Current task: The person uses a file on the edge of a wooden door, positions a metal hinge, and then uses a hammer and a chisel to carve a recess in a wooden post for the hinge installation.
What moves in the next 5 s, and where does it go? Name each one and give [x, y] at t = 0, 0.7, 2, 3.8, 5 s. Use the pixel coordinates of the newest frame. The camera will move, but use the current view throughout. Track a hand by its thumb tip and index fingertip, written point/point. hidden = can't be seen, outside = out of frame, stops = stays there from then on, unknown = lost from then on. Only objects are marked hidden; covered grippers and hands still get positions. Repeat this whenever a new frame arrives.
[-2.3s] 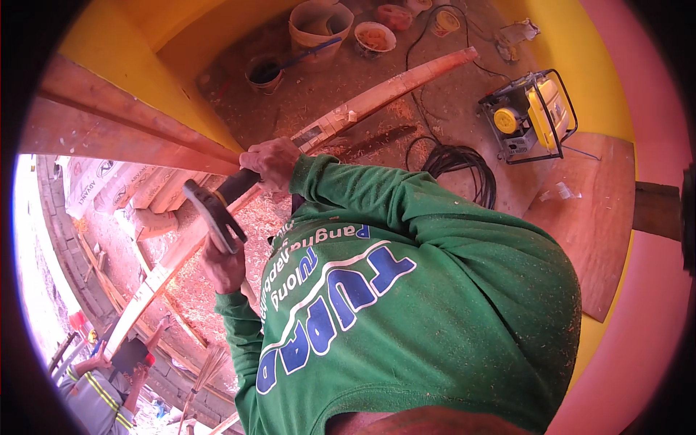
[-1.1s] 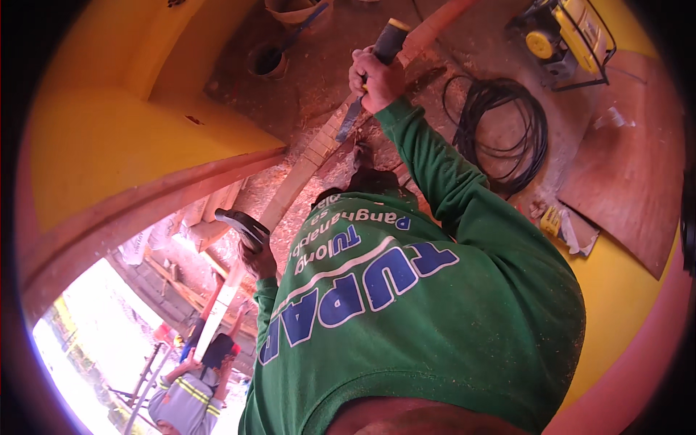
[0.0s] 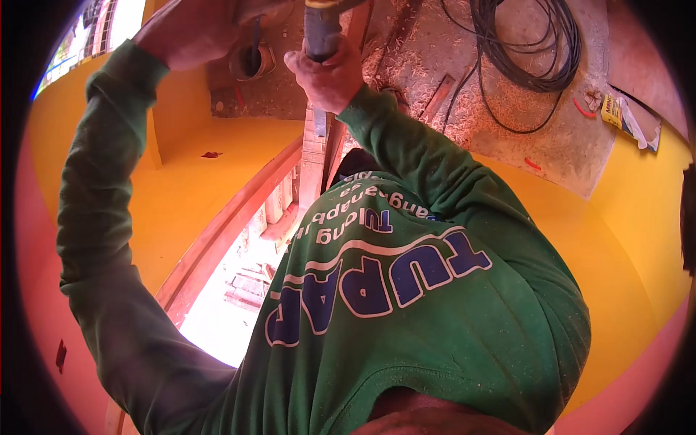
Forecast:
chisel with black and yellow handle: [321, 60] [320, 61] [316, 75] [318, 65] [302, 76]
left hand: outside outside outside [217, 9]/outside [195, 7]/[207, 3]
right hand: [289, 54]/[301, 52] [291, 58]/[303, 58] [288, 68]/[301, 68] [289, 59]/[306, 64] [275, 68]/[287, 75]

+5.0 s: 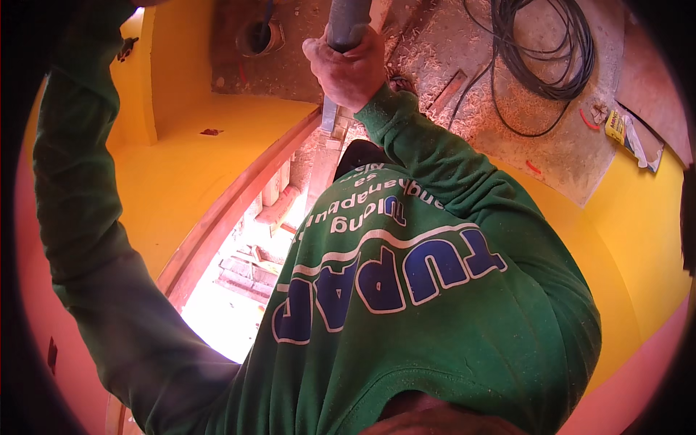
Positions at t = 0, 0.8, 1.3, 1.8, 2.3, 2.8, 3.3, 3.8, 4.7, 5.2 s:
claw hammer with wooden handle: hidden hidden hidden [50, 107] [50, 123] [231, 5] hidden hidden hidden hidden
chisel with black and yellow handle: [341, 54] [347, 57] [339, 71] [342, 57] [338, 65] [336, 76] [383, 47] [374, 45] [368, 49] [357, 64]
right hand: [312, 42]/[325, 51] [316, 46]/[334, 52] [309, 62]/[324, 66] [311, 45]/[324, 56] [305, 54]/[319, 60] [315, 58]/[326, 67] [354, 28]/[369, 38] [347, 26]/[364, 41] [338, 38]/[355, 49] [327, 54]/[343, 63]

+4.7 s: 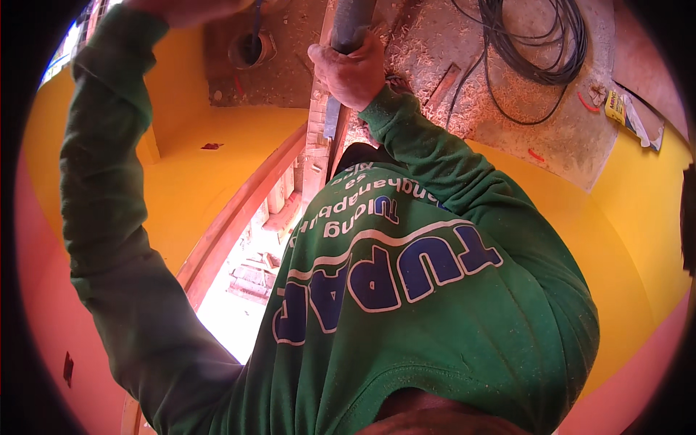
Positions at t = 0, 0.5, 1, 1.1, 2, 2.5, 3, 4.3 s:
claw hammer with wooden handle: hidden hidden [240, 7] [244, 55] [299, 272] [246, 296] [200, 269] hidden
chisel with black and yellow handle: [344, 57] [334, 74] [328, 79] [330, 74] [305, 144] [307, 139] [304, 139] [307, 84]
left hand: outside outside [234, 9]/outside [216, 15]/outside [304, 262]/[306, 270] [242, 289]/[244, 291] [187, 266]/[202, 265] [304, 173]/[291, 182]
right hand: [313, 49]/[331, 59] [304, 67]/[321, 74] [301, 73]/[314, 75] [300, 72]/[312, 76] [307, 147]/[300, 136] [317, 154]/[298, 139] [322, 160]/[296, 137] [332, 99]/[310, 78]

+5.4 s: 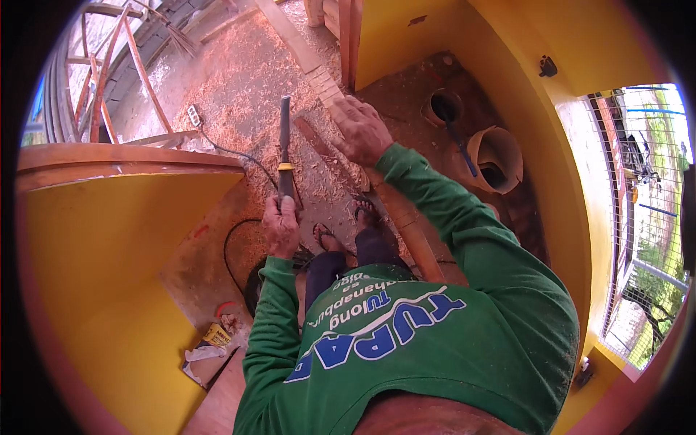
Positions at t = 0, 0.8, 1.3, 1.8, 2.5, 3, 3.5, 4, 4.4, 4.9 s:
chisel with black and yellow handle: [285, 158] [337, 127] [338, 123] [342, 118] [341, 105] [339, 114] [332, 112] [331, 111] [338, 117] [334, 102]
left hand: [292, 193]/[290, 193] [348, 167]/[344, 154] [342, 160]/[344, 148] [357, 163]/[353, 145] [361, 163]/[357, 145] [362, 174]/[356, 154] [361, 173]/[352, 149] [364, 176]/[355, 157] [367, 174]/[365, 162] [365, 165]/[359, 151]
right hand: [329, 145]/[331, 104] [305, 155]/[328, 152] [302, 145]/[327, 142] [316, 146]/[335, 145] [316, 133]/[338, 137] [316, 145]/[337, 149] [311, 151]/[334, 153] [312, 144]/[335, 145] [321, 145]/[341, 148] [319, 143]/[343, 143]

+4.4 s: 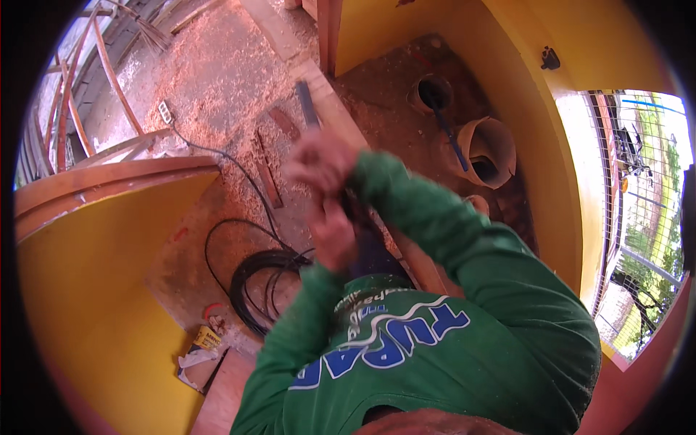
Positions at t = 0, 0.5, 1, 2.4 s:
chisel with black and yellow handle: [313, 127] [307, 108] [305, 104] [324, 116]
left hand: [351, 197]/[348, 181] [348, 186]/[341, 167] [351, 172]/[344, 152] [360, 187]/[348, 164]
right hand: [292, 168]/[318, 167] [290, 165]/[320, 160] [286, 151]/[316, 149] [292, 148]/[322, 149]

